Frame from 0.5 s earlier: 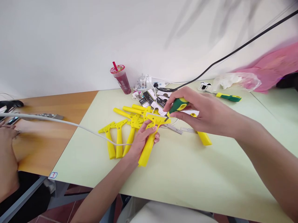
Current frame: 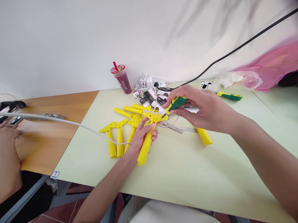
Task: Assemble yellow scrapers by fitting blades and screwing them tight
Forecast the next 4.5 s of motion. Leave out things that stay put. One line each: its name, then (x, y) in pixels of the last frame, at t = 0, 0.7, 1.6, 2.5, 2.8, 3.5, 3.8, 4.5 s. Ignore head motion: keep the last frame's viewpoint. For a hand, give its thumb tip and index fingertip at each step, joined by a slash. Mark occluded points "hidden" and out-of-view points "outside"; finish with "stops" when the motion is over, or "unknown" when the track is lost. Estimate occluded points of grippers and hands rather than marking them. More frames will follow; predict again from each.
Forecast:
yellow plastic scraper: (149, 134) (148, 133) (148, 133) (148, 132) (148, 132) (153, 138) (155, 140) (155, 140)
green and yellow screwdriver: (175, 105) (175, 102) (173, 103) (174, 103) (174, 103) (185, 97) (177, 102) (177, 103)
left hand: (156, 124)/(149, 118) (155, 124)/(148, 116) (155, 122)/(148, 117) (154, 122)/(146, 117) (154, 122)/(146, 118) (161, 128)/(155, 123) (164, 131)/(159, 125) (165, 131)/(161, 125)
right hand: (172, 111)/(166, 104) (164, 111)/(170, 100) (168, 110)/(165, 103) (168, 108)/(171, 103) (168, 109)/(171, 103) (171, 106)/(179, 95) (166, 110)/(171, 101) (168, 111)/(171, 102)

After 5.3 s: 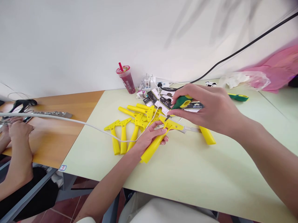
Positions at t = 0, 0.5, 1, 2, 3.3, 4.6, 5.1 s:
green and yellow screwdriver: (179, 104) (176, 107) (176, 110) (175, 108) (172, 111) (175, 109) (174, 109)
right hand: (171, 111)/(174, 104) (173, 114)/(167, 106) (169, 117)/(166, 108) (166, 115)/(163, 104) (167, 117)/(163, 111) (170, 117)/(164, 112) (167, 117)/(162, 108)

